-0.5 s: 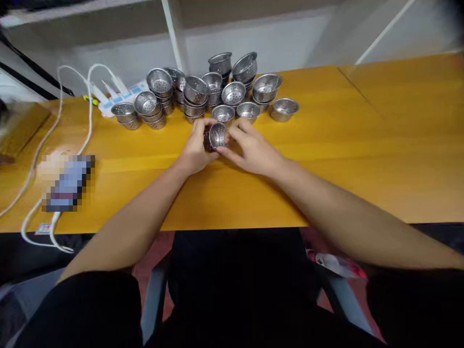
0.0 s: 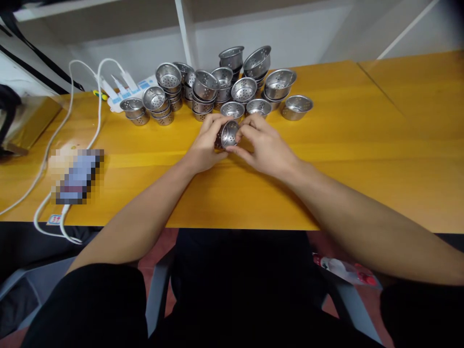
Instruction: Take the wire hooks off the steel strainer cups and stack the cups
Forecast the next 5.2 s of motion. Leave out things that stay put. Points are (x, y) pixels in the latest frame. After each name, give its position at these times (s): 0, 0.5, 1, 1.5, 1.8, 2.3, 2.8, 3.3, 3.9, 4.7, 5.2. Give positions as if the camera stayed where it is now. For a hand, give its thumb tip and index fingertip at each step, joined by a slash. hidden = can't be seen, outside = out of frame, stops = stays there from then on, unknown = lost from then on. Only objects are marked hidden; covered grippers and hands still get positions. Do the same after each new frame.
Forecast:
steel strainer cup: (228, 134) (226, 139) (227, 140) (216, 135) (216, 136) (216, 136) hidden hidden (218, 140) stops
steel strainer cup: (258, 108) (258, 108) (258, 108) (258, 108) (258, 108) (262, 106) (230, 127) (228, 129) (210, 123) (217, 129) (218, 130)
curved wire hook: (231, 133) (229, 138) (229, 140) (287, 145) (295, 144) (298, 141) (303, 136) stops
curved wire hook: hidden hidden hidden hidden hidden hidden (233, 125) (235, 128) (263, 133) hidden hidden
left hand: (236, 153)/(233, 121) (236, 152)/(232, 129) (234, 155)/(232, 131) (224, 147)/(214, 123) (221, 149)/(211, 122) (226, 146)/(213, 114) (236, 148)/(230, 112) (236, 147)/(232, 113) (221, 138)/(203, 102) (226, 144)/(215, 116) (225, 143)/(208, 101)
right hand: (226, 149)/(228, 142) (227, 150)/(232, 149) (224, 150)/(228, 149) (283, 146)/(288, 144) (295, 138)/(298, 137) (255, 121)/(254, 122) (225, 153)/(221, 147) (227, 145)/(230, 136) (252, 133)/(257, 129) (235, 137)/(228, 111) (242, 124)/(237, 125)

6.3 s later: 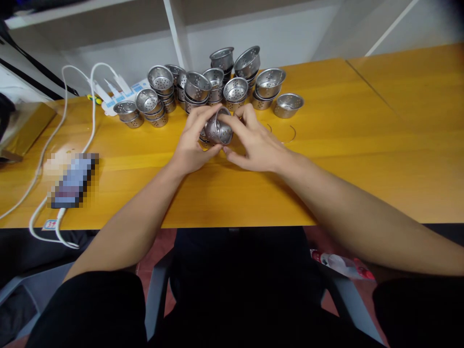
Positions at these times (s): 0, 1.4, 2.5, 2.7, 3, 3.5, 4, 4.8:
steel strainer cup: (219, 128) (216, 124) (217, 123) (198, 113) (204, 118) (209, 122) (210, 122) (200, 112)
curved wire hook: (220, 126) (219, 121) (231, 123) (245, 121) (249, 143) hidden hidden (252, 140)
left hand: (229, 152)/(223, 109) (223, 152)/(216, 107) (224, 148)/(215, 106) (209, 132)/(194, 103) (213, 136)/(201, 109) (216, 140)/(204, 109) (215, 138)/(205, 108) (213, 140)/(198, 104)
right hand: (220, 155)/(210, 119) (214, 154)/(207, 109) (219, 141)/(228, 135) (235, 127)/(242, 119) (239, 149)/(245, 140) (220, 150)/(211, 122) (219, 151)/(210, 118) (283, 109)/(285, 101)

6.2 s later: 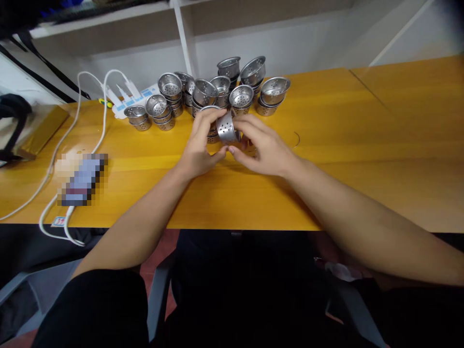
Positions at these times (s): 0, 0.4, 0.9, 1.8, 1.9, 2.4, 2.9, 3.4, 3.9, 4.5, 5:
steel strainer cup: (228, 127) (228, 129) (224, 126) (225, 130) (224, 130) (210, 118) (200, 106) (211, 113) (214, 116) (219, 117) (219, 117)
steel strainer cup: (157, 106) (157, 106) (157, 106) (157, 106) (157, 106) (157, 106) (157, 106) (157, 106) (157, 106) (158, 107) (154, 87)
curved wire hook: hidden hidden (226, 123) (237, 130) (237, 131) (253, 126) hidden hidden hidden hidden hidden
left hand: (228, 154)/(224, 112) (229, 155)/(222, 112) (231, 150)/(217, 111) (231, 152)/(228, 113) (232, 151)/(226, 114) (219, 140)/(201, 103) (206, 125)/(188, 91) (216, 127)/(206, 97) (216, 131)/(208, 100) (169, 112)/(157, 117) (168, 103)/(167, 97)
right hand: (226, 153)/(218, 130) (224, 154)/(219, 131) (223, 154)/(218, 119) (233, 142)/(235, 140) (229, 141)/(234, 140) (244, 127)/(246, 123) (234, 143)/(234, 117) (221, 155)/(216, 110) (221, 153)/(218, 110) (228, 150)/(225, 108) (230, 146)/(227, 104)

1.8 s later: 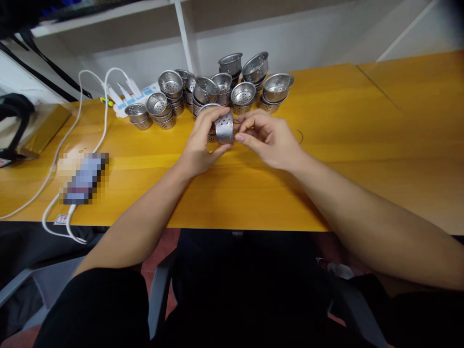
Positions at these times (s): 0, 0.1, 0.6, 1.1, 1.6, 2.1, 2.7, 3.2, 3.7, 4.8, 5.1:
steel strainer cup: (224, 128) (223, 128) (210, 116) (199, 103) (211, 110) (214, 114) (218, 114) stops
steel strainer cup: (158, 104) (158, 104) (158, 104) (158, 104) (158, 104) (158, 104) (158, 106) (153, 85) (224, 118) (222, 124) (203, 104)
curved wire hook: (238, 129) (238, 129) (254, 124) hidden hidden hidden hidden hidden hidden hidden hidden
curved wire hook: hidden hidden hidden hidden hidden hidden hidden hidden hidden (224, 125) (245, 130)
left hand: (232, 151)/(228, 111) (232, 150)/(227, 112) (220, 138)/(202, 101) (206, 123)/(188, 89) (216, 125)/(207, 95) (217, 130)/(209, 97) (169, 111)/(158, 115) (168, 101)/(167, 95) (226, 150)/(215, 100) (230, 152)/(225, 108) (210, 134)/(184, 80)
right hand: (233, 140)/(236, 138) (230, 139)/(235, 138) (245, 125)/(248, 121) (235, 142)/(235, 115) (222, 153)/(217, 108) (222, 152)/(219, 107) (229, 149)/(226, 106) (231, 144)/(228, 101) (228, 150)/(217, 132) (230, 155)/(230, 141) (234, 143)/(232, 129)

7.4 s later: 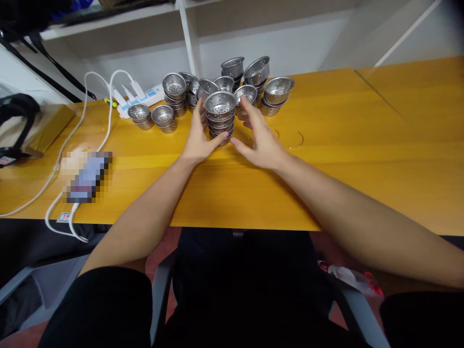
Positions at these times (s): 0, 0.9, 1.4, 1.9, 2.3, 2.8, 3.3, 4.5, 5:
steel strainer cup: (221, 141) (187, 137) stops
steel strainer cup: (221, 133) (185, 131) stops
steel strainer cup: (221, 127) (182, 124) stops
steel strainer cup: (221, 119) (179, 117) stops
steel strainer cup: (220, 105) (175, 104) stops
steel strainer cup: (163, 115) (162, 109) (162, 106) (236, 148) (229, 138) (225, 136) (228, 136) (222, 131) (229, 131)
steel strainer cup: (167, 127) (169, 122) (170, 120) (224, 161) (221, 150) (216, 146) (218, 147) (215, 143) (220, 143)
curved wire hook: hidden hidden hidden hidden hidden (230, 134) (234, 135) (262, 138) hidden
right hand: (226, 146)/(228, 99) (230, 149)/(227, 123) (231, 149)/(228, 126) (222, 161)/(213, 146) (242, 140)/(228, 134) (234, 149)/(232, 148) (235, 149)/(239, 148) (257, 136)/(256, 134) (234, 144)/(232, 142)

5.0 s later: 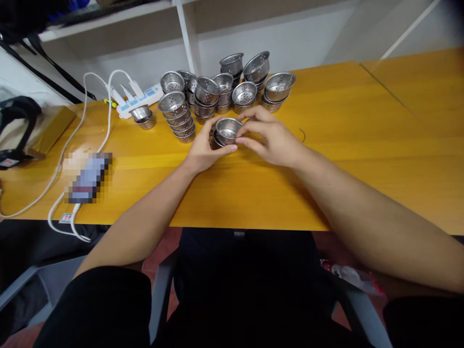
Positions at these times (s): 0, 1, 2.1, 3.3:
steel strainer cup: (219, 142) (228, 142) (227, 143) (219, 125)
curved wire hook: hidden (223, 142) (239, 143) hidden
left hand: (237, 150)/(225, 118) (236, 162)/(232, 130) (235, 166)/(234, 127) (225, 140)/(214, 114)
right hand: (233, 142)/(232, 140) (237, 150)/(222, 149) (234, 159)/(241, 151) (233, 150)/(227, 121)

